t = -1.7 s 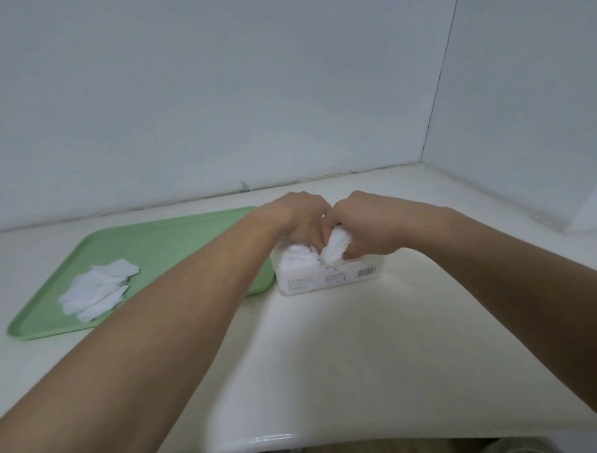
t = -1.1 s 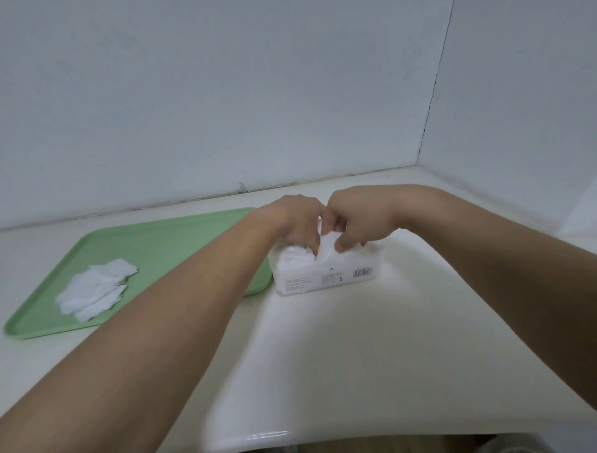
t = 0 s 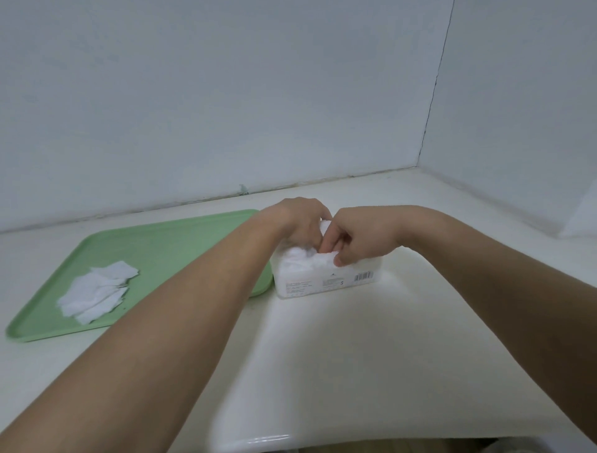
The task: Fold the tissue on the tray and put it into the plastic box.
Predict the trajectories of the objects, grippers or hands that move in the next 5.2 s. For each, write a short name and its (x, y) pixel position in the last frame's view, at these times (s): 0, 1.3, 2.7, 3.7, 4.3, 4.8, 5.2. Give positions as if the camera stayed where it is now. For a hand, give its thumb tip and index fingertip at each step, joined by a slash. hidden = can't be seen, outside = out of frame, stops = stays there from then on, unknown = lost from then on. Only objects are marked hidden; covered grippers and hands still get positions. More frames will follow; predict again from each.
clear plastic box with hinged lid: (328, 271) (325, 270) (236, 256) stops
stack of white tissue squares: (97, 292) (97, 292) (106, 285) (50, 230) (75, 238) (93, 239) (97, 238)
left hand: (325, 248)/(332, 225) (300, 247)/(310, 230) (114, 265)/(112, 245) (48, 225)/(34, 220) (72, 232)/(71, 229) (86, 234)/(91, 227) (81, 231)/(92, 227)
right hand: (336, 260)/(326, 264) (328, 251)/(320, 230) (118, 256)/(118, 243) (85, 282)/(98, 281) (80, 232)/(74, 230) (95, 228)/(98, 230) (99, 230)/(106, 230)

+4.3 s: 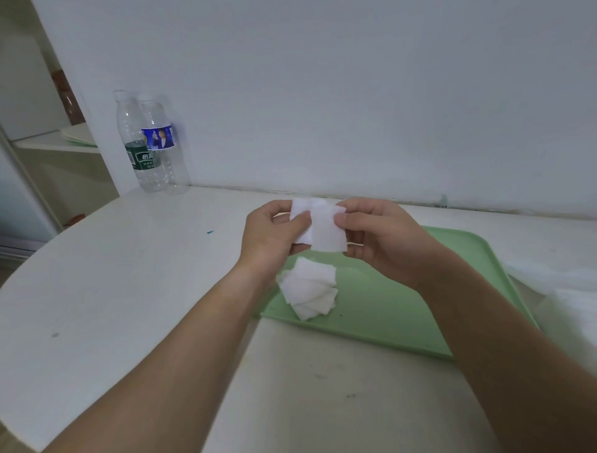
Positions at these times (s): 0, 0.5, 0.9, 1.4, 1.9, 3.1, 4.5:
stack of white tissue squares: (316, 223) (328, 227) (329, 228) (318, 222) (293, 222) (325, 225) (285, 214)
left hand: (309, 214)/(306, 210) (322, 221)/(326, 213) (319, 216)/(326, 214) (318, 219)/(316, 210) (292, 219)/(293, 210) (323, 224)/(326, 215) (282, 217)/(286, 209)
right hand: (332, 221)/(329, 217) (336, 218)/(335, 219) (335, 219)/(339, 220) (343, 215)/(359, 217) (309, 280)/(310, 266) (329, 223)/(338, 224) (298, 297)/(305, 269)

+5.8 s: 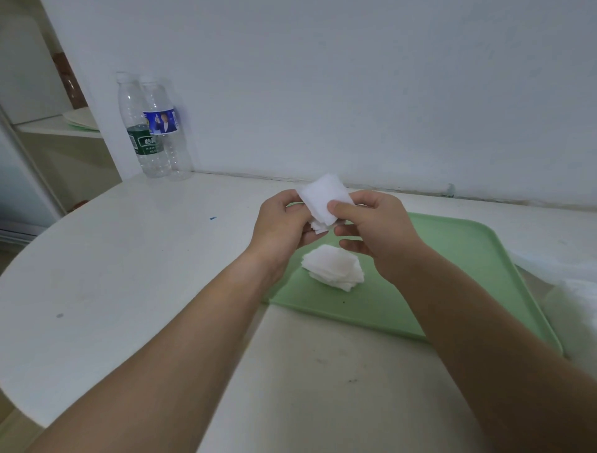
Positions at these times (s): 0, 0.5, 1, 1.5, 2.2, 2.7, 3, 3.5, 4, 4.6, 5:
stack of white tissue squares: (324, 204) (327, 205) (297, 199) (310, 208) (334, 213) (305, 198) (307, 200) (300, 205) (336, 222) (341, 210) (337, 205)
left hand: (322, 209)/(319, 200) (315, 185)/(326, 199) (291, 200)/(288, 197) (302, 206)/(299, 203) (316, 194)/(333, 208) (299, 196)/(300, 195) (301, 197)/(302, 197) (301, 204)/(302, 206) (330, 215)/(335, 211) (327, 219)/(327, 207) (330, 216)/(327, 208)
right hand: (330, 204)/(331, 204) (330, 208)/(345, 212) (317, 267)/(328, 242) (334, 216)/(328, 208) (339, 214)/(347, 213) (328, 261)/(342, 248) (329, 290)/(329, 256) (335, 225)/(326, 228) (339, 223)/(352, 212) (356, 198)/(367, 194) (347, 189)/(347, 194)

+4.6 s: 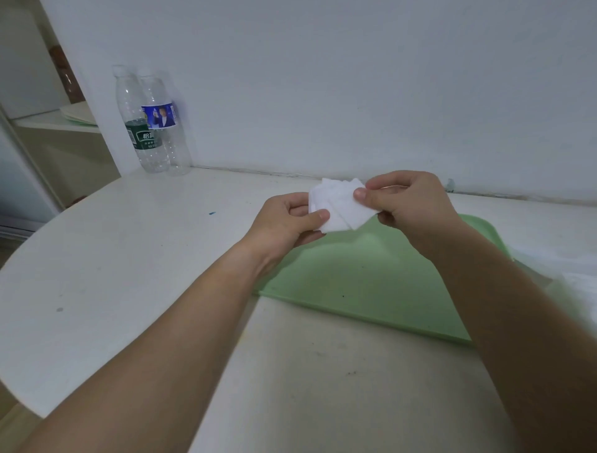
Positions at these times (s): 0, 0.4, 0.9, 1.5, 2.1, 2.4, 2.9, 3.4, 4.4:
clear plastic box with hinged lid: (575, 299) (575, 299) (575, 299) (575, 299) (575, 299) (575, 299) outside outside outside
stack of white tissue squares: (340, 205) (336, 200) (334, 202) (426, 221) outside outside outside outside outside
left hand: (327, 213)/(327, 202) (330, 210)/(326, 202) (329, 208)/(335, 200) (413, 239)/(413, 207) outside outside outside outside (589, 298)/outside
right hand: (355, 192)/(367, 189) (346, 183)/(346, 189) (344, 190)/(355, 189) (413, 231)/(417, 202) outside outside outside outside outside

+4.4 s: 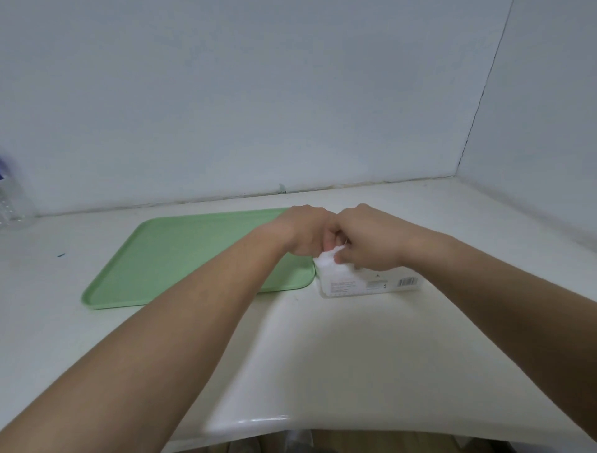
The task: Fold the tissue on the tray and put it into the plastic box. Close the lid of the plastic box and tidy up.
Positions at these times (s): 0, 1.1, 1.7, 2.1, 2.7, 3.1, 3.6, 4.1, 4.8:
clear plastic box with hinged lid: (368, 274) (376, 260) (361, 229) (236, 227) (189, 254) (199, 253) (193, 255) (187, 261) (189, 253)
left hand: (322, 241)/(326, 242) (339, 252)/(325, 219) (325, 217)/(318, 220) (204, 217)/(206, 221) (160, 240)/(161, 244) (160, 228)/(159, 243) (151, 235)/(158, 221) (145, 254)/(150, 224) (162, 266)/(160, 240)
right hand: (337, 258)/(328, 251) (420, 226)/(415, 215) (411, 219)/(411, 217) (295, 208)/(295, 212) (249, 227)/(248, 235) (250, 221)/(250, 229) (247, 224)/(250, 216) (243, 239)/(245, 217) (247, 255)/(246, 228)

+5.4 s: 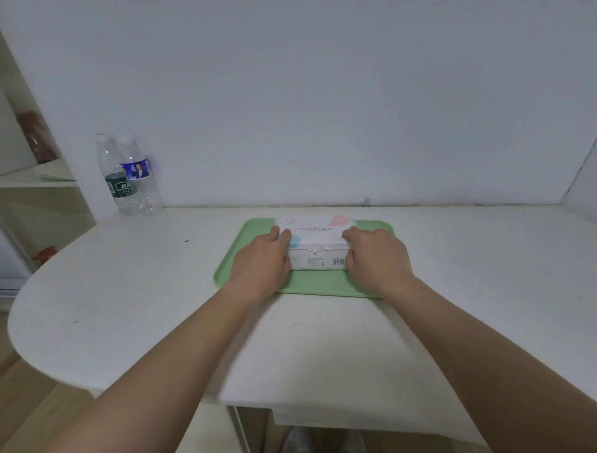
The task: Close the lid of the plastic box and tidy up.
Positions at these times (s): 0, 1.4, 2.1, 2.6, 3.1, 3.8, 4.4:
left hand: (282, 254)/(284, 231) (306, 250)/(274, 209) (319, 241)/(274, 209) (311, 239)/(280, 209) (308, 233)/(281, 214) (291, 244)/(284, 225) (283, 256)/(292, 229)
right hand: (355, 251)/(353, 245) (327, 251)/(340, 221) (315, 242)/(360, 205) (316, 243)/(371, 207) (318, 230)/(366, 210) (343, 245)/(355, 221) (349, 258)/(344, 223)

